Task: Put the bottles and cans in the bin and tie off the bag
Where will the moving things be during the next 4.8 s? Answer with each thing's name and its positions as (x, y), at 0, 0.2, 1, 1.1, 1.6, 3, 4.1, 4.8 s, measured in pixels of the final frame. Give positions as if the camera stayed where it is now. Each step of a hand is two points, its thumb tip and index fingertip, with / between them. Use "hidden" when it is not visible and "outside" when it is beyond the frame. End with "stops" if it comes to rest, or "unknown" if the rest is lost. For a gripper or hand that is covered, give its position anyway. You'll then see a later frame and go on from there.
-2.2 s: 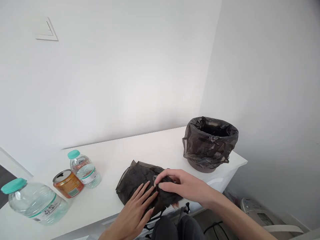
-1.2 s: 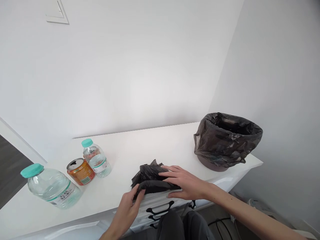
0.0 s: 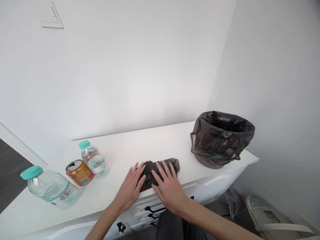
spare black trash bag: (157, 173) (156, 178) (167, 159) (167, 159) (169, 143) (194, 140) stops
clear bottle with teal cap: (94, 159) (94, 159) (94, 159) (94, 159) (94, 159) (94, 159) (97, 159) (156, 135)
left hand: (143, 179)/(146, 165) (133, 173)/(135, 163) (138, 179)/(135, 165) (138, 179)/(136, 165) (137, 178)/(136, 167) (137, 178)/(136, 167) (95, 144)/(93, 141) (161, 124)/(158, 122)
right hand: (153, 186)/(151, 171) (147, 205)/(147, 184) (168, 172)/(166, 165) (167, 176)/(165, 167) (159, 160)/(164, 154) (173, 156)/(176, 147) (173, 163)/(175, 154) (174, 160)/(175, 152)

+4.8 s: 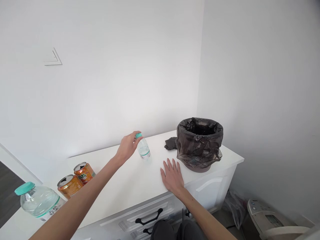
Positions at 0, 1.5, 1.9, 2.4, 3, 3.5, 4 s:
small brown bin: (199, 147) (199, 147) (198, 151) (180, 157) (143, 162) stops
black bin liner bag: (199, 142) (199, 142) (198, 146) (180, 153) (141, 156) stops
clear bottle with teal cap: (143, 147) (90, 178) (88, 177) (83, 179) (81, 176) (114, 126) (147, 144)
left hand: (143, 137)/(142, 135) (89, 163)/(91, 158) (84, 162)/(88, 157) (81, 163)/(84, 158) (81, 164)/(84, 156) (104, 114)/(104, 105) (145, 134)/(142, 129)
right hand: (162, 169)/(164, 162) (197, 164)/(188, 155) (204, 146)/(202, 136) (178, 155)/(182, 153) (156, 163)/(154, 148) (181, 162)/(183, 158) (180, 162)/(182, 159)

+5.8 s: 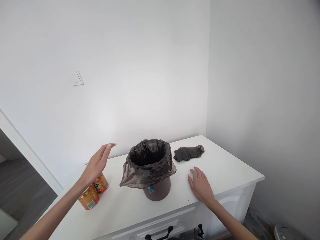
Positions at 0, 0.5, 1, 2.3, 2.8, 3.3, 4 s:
small brown bin: (153, 173) (153, 173) (153, 173) (153, 173) (153, 173) (146, 186) (140, 196)
black bin liner bag: (149, 164) (149, 164) (149, 164) (149, 164) (149, 164) (147, 179) (141, 173)
orange soda can: (89, 197) (89, 199) (116, 147) (147, 162) stops
orange soda can: (100, 183) (100, 183) (100, 183) (99, 158) (151, 154) (135, 169) (135, 169)
left hand: (111, 148)/(116, 145) (94, 191)/(89, 186) (117, 149)/(111, 139) (103, 158)/(93, 151) (142, 152)/(142, 146) (138, 185)/(139, 185) (110, 173)/(111, 173)
right hand: (190, 177)/(191, 171) (190, 179)/(191, 172) (190, 179)/(191, 172) (190, 179)/(190, 172) (191, 178)/(191, 171) (176, 167)/(174, 171) (155, 139)/(160, 128)

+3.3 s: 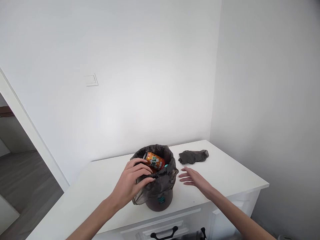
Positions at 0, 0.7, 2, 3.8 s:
small brown bin: (156, 183) (153, 193) stops
black bin liner bag: (155, 177) (149, 171) (157, 187) (157, 162)
left hand: (153, 179)/(153, 179) (127, 167)/(126, 167) (136, 202)/(132, 192) (154, 164)/(154, 156)
right hand: (185, 167)/(181, 171) (170, 138)/(174, 129) (181, 204)/(182, 186) (145, 147)/(151, 156)

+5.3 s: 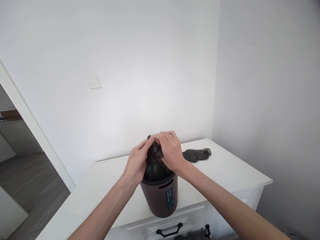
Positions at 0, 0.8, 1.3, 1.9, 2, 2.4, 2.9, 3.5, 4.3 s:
small brown bin: (160, 191) (160, 191) (160, 191) (159, 187) (160, 186) (161, 173) (159, 164) (159, 167) (156, 166)
black bin liner bag: (157, 163) (154, 165) (151, 166) (199, 125) (215, 135) (222, 163) (222, 169) (216, 167) (214, 167)
left hand: (155, 137)/(157, 143) (145, 141)/(143, 147) (149, 140)/(149, 143) (159, 195)/(154, 183) (159, 191)/(154, 182) (165, 175)/(160, 169) (165, 165)/(160, 160) (163, 167)/(159, 160) (143, 186)/(141, 181)
right hand: (159, 142)/(152, 141) (168, 164)/(170, 171) (151, 160)/(155, 161) (221, 113)/(222, 121) (235, 122)/(237, 130) (238, 151)/(237, 155) (233, 160)/(233, 162) (217, 180)/(229, 171) (182, 164)/(185, 163)

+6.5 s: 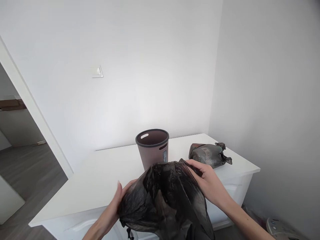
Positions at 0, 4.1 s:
spare black trash bag: (165, 200) (155, 128)
left hand: (130, 186)/(143, 182) (112, 113)/(119, 120)
right hand: (183, 165)/(175, 167) (155, 128)/(154, 120)

